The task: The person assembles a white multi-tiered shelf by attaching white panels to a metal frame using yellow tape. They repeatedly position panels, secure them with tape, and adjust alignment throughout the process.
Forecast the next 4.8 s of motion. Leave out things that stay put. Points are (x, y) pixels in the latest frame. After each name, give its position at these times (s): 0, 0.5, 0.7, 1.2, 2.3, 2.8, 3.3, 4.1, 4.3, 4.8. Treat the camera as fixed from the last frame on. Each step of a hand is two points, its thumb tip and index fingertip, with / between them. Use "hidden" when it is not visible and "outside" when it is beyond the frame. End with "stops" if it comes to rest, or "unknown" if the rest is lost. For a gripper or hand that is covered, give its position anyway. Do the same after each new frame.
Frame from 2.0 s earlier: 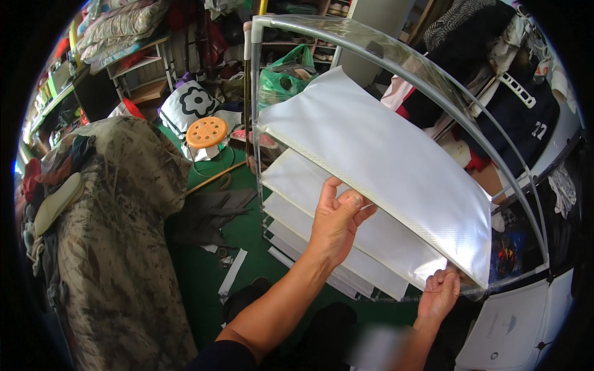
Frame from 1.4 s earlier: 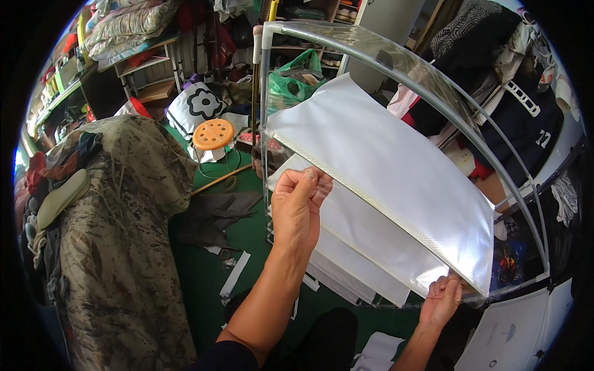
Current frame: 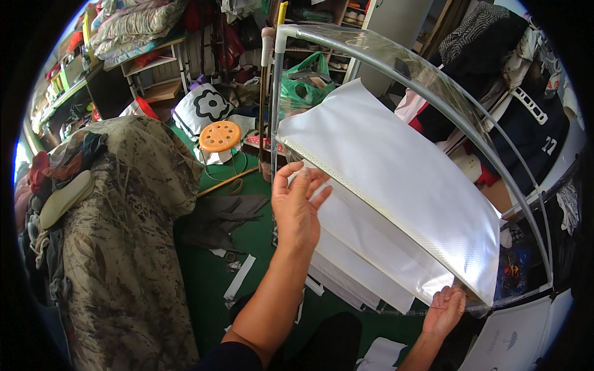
left hand: (307, 167)/(305, 168) (271, 147)/(272, 154) (270, 147)/(271, 154) (272, 146)/(271, 151) (296, 156)/(268, 148) (290, 168)/(263, 152) (399, 229)/(435, 198) (387, 223)/(425, 200) (385, 211)/(423, 198) (376, 225)/(374, 224)
right hand: (460, 293)/(452, 295) (459, 293)/(453, 293) (461, 293)/(455, 293) (460, 292)/(455, 294) (461, 282)/(458, 278) (454, 286)/(453, 278) (402, 263)/(407, 246) (404, 226)/(402, 225) stops

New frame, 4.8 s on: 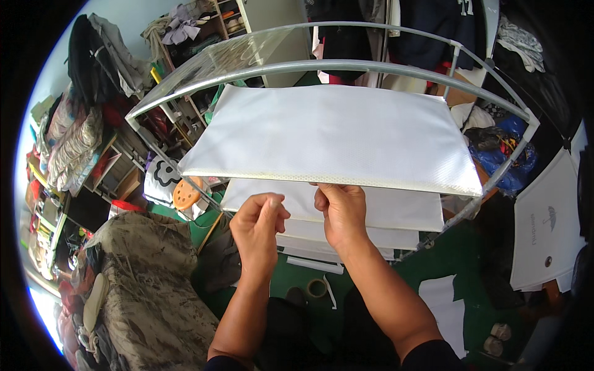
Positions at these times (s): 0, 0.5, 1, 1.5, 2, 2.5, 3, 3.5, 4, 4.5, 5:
left hand: (274, 195)/(279, 194) (264, 169)/(278, 183) (266, 169)/(275, 182) (209, 182)/(222, 184) (188, 175)/(198, 175) (190, 170)/(195, 172) (222, 168)/(231, 177) (228, 169)/(238, 181) (330, 179)/(345, 192) (349, 176)/(364, 189) (409, 182)/(418, 198)
right hand: (319, 177)/(320, 177) (313, 187)/(309, 190) (310, 183)/(308, 184) (313, 183)/(312, 184) (313, 184)/(313, 185) (309, 186)/(308, 187) (307, 183)/(302, 189) (422, 209)/(411, 211) (473, 214)/(470, 219) (464, 208)/(462, 216) (464, 202)/(467, 199)

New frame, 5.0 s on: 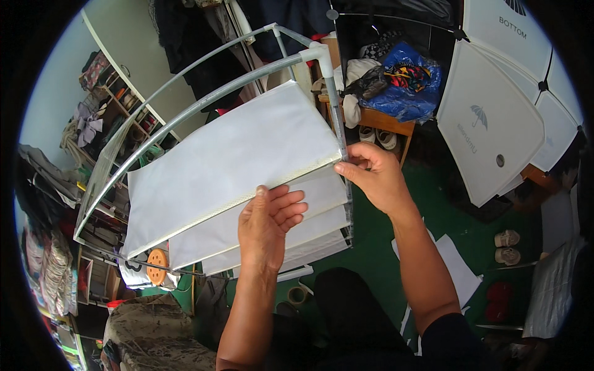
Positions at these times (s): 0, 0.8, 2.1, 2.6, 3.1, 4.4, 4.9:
left hand: (259, 185)/(285, 190) (289, 167)/(318, 170) (314, 164)/(339, 170) (317, 164)/(332, 169) (219, 208)/(233, 201) (137, 247)/(145, 249) (138, 245)/(146, 248)
right hand: (337, 167)/(344, 160) (337, 162)/(346, 156) (347, 157)/(351, 159) (345, 155)/(347, 148) (350, 150)/(348, 148) (343, 149)/(342, 140) (344, 156)/(348, 151)

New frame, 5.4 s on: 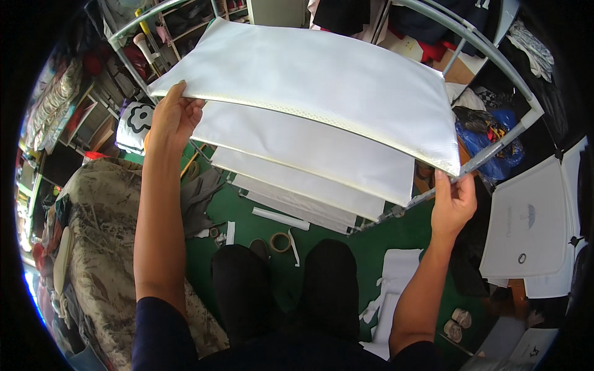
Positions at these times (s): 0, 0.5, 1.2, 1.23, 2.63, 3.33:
white multi-tier shelf with gray metal frame: (311, 116) (308, 113) (283, 123) (280, 125) (287, 117) (289, 108)
left hand: (183, 84)/(190, 91) (195, 62)/(206, 72) (189, 101)/(199, 105) (187, 101)/(196, 104) (168, 183)/(183, 144) (159, 151)/(177, 128)
right hand: (439, 169)/(446, 171) (393, 195)/(405, 192) (291, 282)/(307, 266) (314, 275)/(331, 258) (401, 185)/(407, 178) (342, 210)/(347, 211)

